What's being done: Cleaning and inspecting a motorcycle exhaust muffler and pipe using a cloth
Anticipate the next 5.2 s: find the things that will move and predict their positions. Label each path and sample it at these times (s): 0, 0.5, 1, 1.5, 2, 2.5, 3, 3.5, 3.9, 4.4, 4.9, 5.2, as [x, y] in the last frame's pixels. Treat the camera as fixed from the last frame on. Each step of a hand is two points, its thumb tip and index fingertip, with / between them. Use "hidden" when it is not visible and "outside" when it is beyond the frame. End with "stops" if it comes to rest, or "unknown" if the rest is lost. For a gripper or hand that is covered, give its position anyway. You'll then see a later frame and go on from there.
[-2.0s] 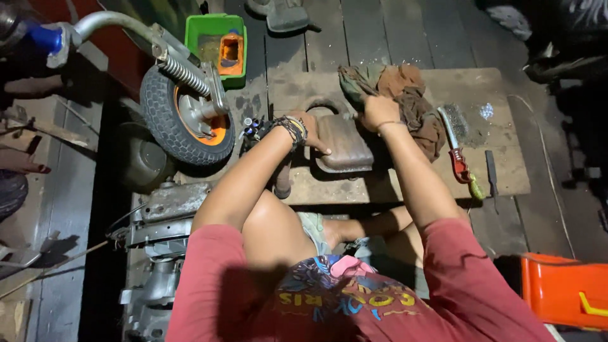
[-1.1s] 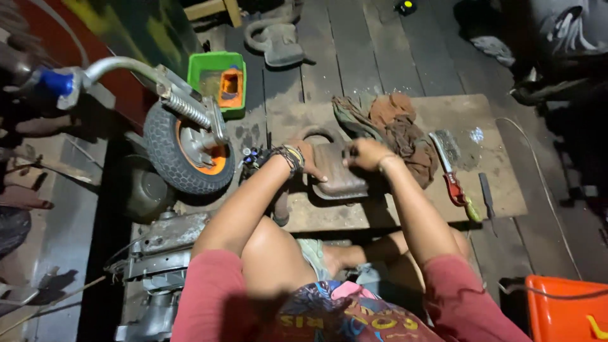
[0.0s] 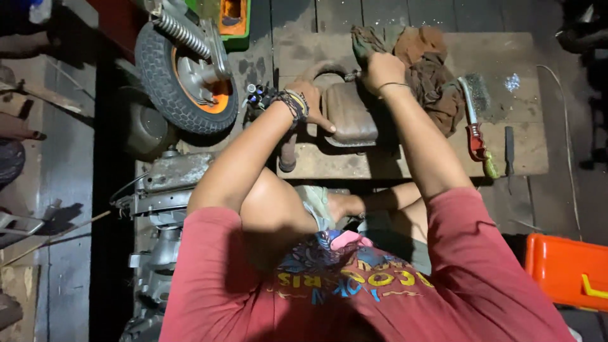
rusty exhaust muffler with curved pipe: [348, 114] [344, 115] [347, 116] [345, 117] [343, 127] [341, 123] [338, 124] [338, 129] [336, 126] [336, 123] stops
left hand: [336, 132]/[310, 104] [336, 135]/[315, 95] [336, 137]/[314, 98] [306, 108]/[288, 93] [305, 106]/[289, 107] [301, 106]/[287, 102] [300, 107]/[288, 104] [302, 103]/[291, 100] [300, 104]/[289, 102] [298, 106]/[286, 99] [300, 101]/[289, 99] [303, 101]/[289, 99]
right hand: [367, 73]/[372, 67] [356, 74]/[367, 76] [361, 81]/[372, 80] [348, 74]/[357, 71] [319, 90]/[324, 88] [323, 72]/[329, 73] [311, 87]/[315, 90] [312, 102]/[315, 105] [315, 96]/[321, 87] [317, 83]/[320, 85] [315, 102]/[319, 94] [326, 61]/[329, 62]

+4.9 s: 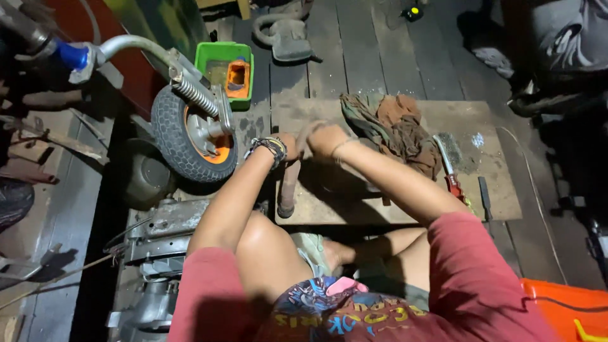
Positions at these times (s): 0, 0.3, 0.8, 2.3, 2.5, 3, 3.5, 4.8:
right hand: [314, 153]/[317, 146] [323, 119]/[325, 120] [320, 123]/[321, 127] [318, 132]/[320, 135] [309, 154]/[313, 157] [314, 157]/[317, 159] [312, 148]/[316, 153] [308, 154]/[311, 153]

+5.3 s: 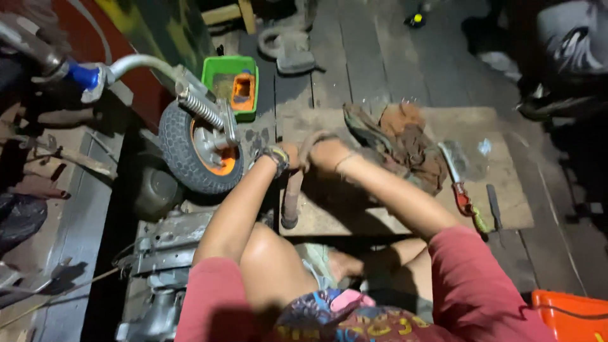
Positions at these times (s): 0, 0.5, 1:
right hand: [317, 159]/[319, 161] [312, 162]/[313, 160] [306, 163]/[309, 164]

